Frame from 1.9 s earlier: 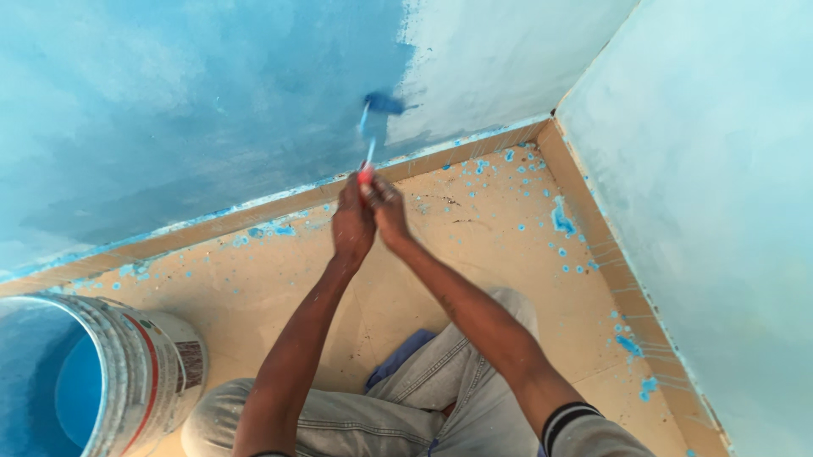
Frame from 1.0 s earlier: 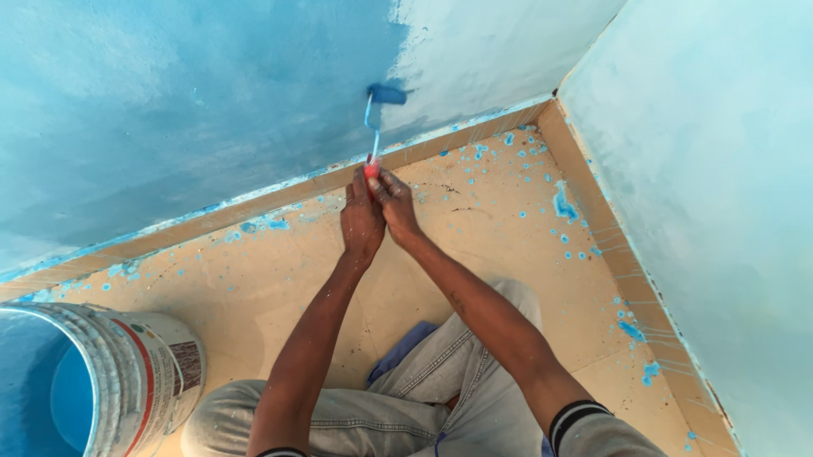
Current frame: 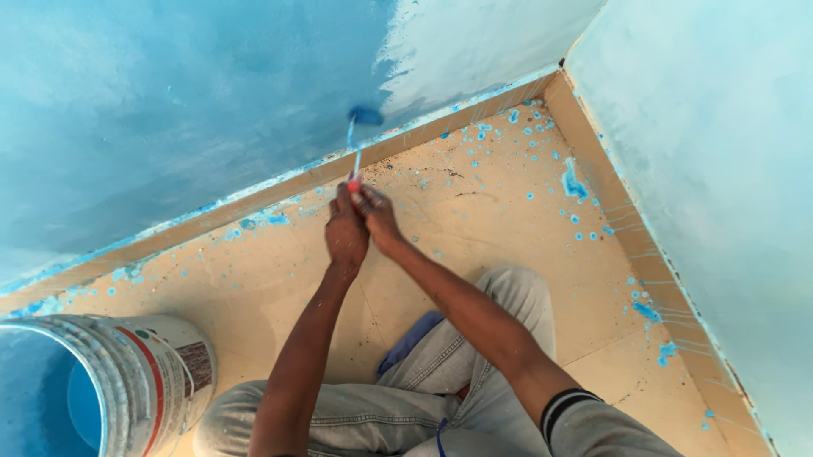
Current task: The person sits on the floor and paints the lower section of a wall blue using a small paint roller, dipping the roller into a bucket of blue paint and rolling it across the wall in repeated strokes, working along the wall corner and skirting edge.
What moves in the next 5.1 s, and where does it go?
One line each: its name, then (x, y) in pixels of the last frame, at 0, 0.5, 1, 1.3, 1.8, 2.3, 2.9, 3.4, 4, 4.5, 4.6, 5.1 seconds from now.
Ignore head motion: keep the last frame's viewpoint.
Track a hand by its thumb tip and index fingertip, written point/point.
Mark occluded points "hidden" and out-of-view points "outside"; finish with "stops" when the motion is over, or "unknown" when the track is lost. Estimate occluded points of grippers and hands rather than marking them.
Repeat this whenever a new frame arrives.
small paint roller with red handle: (357, 151) (366, 150) (345, 167) (369, 151) (355, 157) (426, 125) (379, 147) (417, 125) (455, 113) (411, 133) (399, 138) (532, 82)
left hand: (359, 205)/(340, 178) (361, 202)/(343, 176) (345, 223)/(323, 196) (359, 204)/(343, 175) (339, 208)/(326, 181) (399, 181)/(391, 147) (359, 198)/(351, 166) (392, 180)/(387, 142) (430, 164)/(428, 127) (388, 184)/(385, 152) (377, 187)/(371, 159) (504, 123)/(500, 90)
right hand: (350, 188)/(344, 177) (356, 184)/(350, 175) (337, 204)/(330, 198) (356, 185)/(349, 180) (339, 187)/(330, 183) (406, 153)/(396, 150) (361, 177)/(351, 173) (396, 154)/(386, 154) (436, 140)/(423, 139) (391, 159)/(378, 159) (378, 168)/(368, 164) (510, 107)/(496, 100)

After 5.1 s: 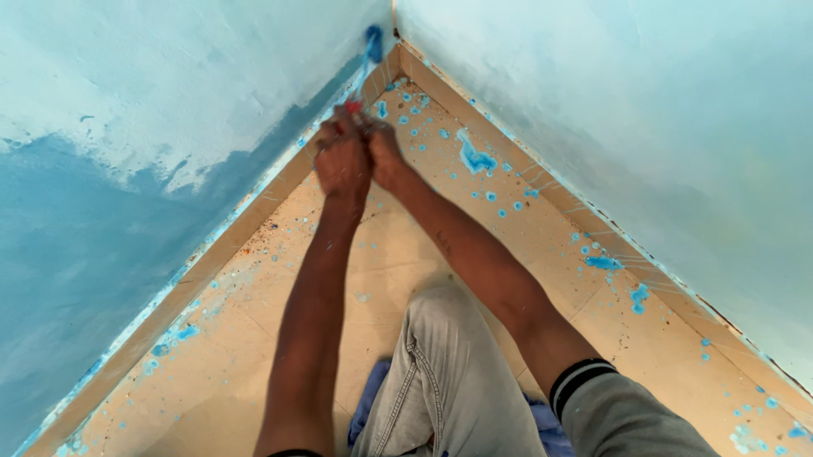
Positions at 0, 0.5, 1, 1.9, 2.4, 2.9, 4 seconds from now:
small paint roller with red handle: (363, 72) (298, 152) (360, 83) (266, 184) (358, 72) (197, 255) (236, 208)
left hand: (358, 131)/(331, 99) (294, 223)/(273, 187) (363, 152)/(336, 117) (277, 269)/(245, 230) (360, 141)/(331, 104) (221, 334)/(180, 309) (286, 256)/(259, 241)
right hand: (353, 112)/(336, 109) (290, 193)/(281, 194) (354, 119)/(342, 120) (268, 229)/(260, 223) (356, 108)/(343, 110) (208, 296)/(201, 295) (271, 247)/(267, 228)

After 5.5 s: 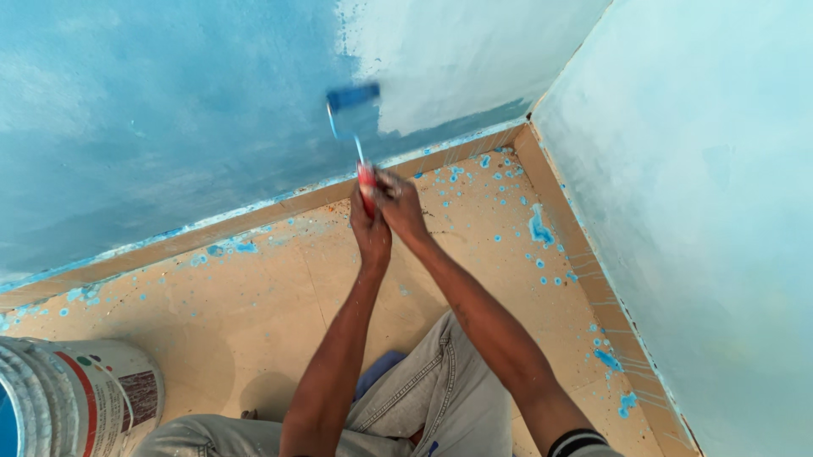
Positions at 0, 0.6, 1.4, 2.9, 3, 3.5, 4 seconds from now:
small paint roller with red handle: (357, 140) (354, 119) (347, 13) (332, 28) outside outside outside
left hand: (379, 199)/(371, 177) (378, 189)/(369, 163) (376, 130)/(366, 94) (371, 122)/(364, 96) (364, 104)/(357, 71) (360, 89)/(349, 51) (354, 18)/outside
right hand: (366, 190)/(366, 167) (365, 175)/(365, 152) (360, 104)/(360, 74) (341, 101)/(345, 74) (339, 80)/(342, 46) (329, 62)/(330, 27) outside

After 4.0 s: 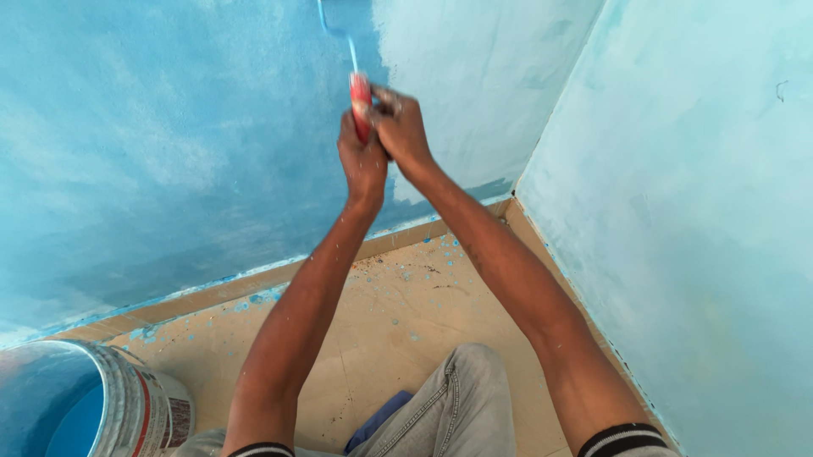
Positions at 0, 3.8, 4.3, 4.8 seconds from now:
right hand: (355, 103)/(357, 82) (401, 337)/(406, 311) (399, 357)/(404, 332) (401, 354)/(408, 329)

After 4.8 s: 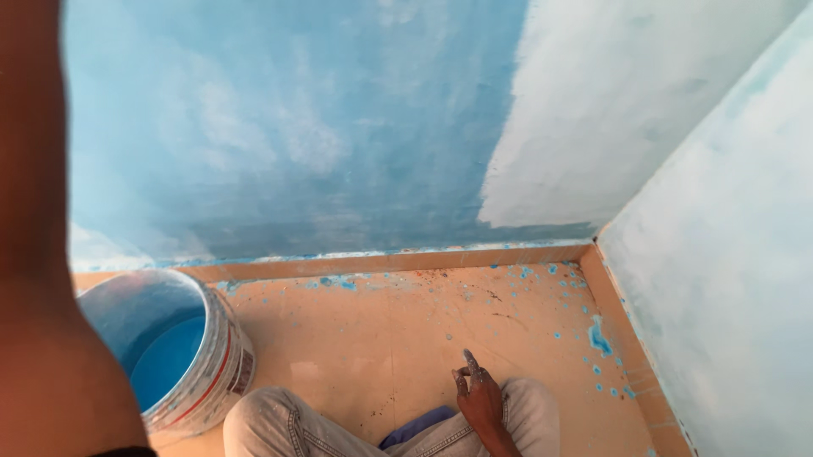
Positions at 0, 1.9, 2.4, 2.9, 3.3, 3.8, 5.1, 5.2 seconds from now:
small paint roller with red handle: hidden hidden (483, 88) (494, 68) (503, 52) (498, 67) (492, 99) (495, 90)

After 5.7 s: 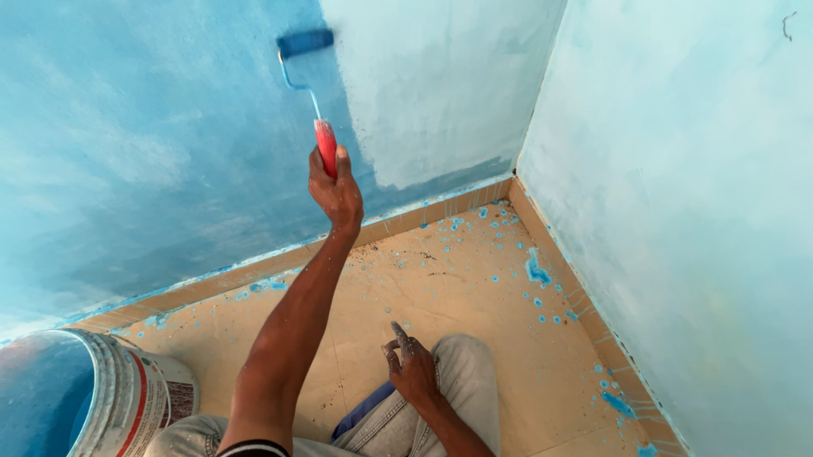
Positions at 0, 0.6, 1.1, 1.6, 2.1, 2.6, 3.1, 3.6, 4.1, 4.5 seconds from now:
small paint roller with red handle: (313, 94) (277, 15) outside outside outside (299, 76) (306, 100) (339, 174) (358, 218) (364, 232)
left hand: (338, 139)/(327, 131) (306, 43)/(293, 35) (295, 2)/outside outside (291, 6)/(291, 25) (331, 120)/(321, 120) (331, 133)/(322, 131) (362, 207)/(355, 205) (377, 244)/(370, 239) (381, 256)/(376, 258)

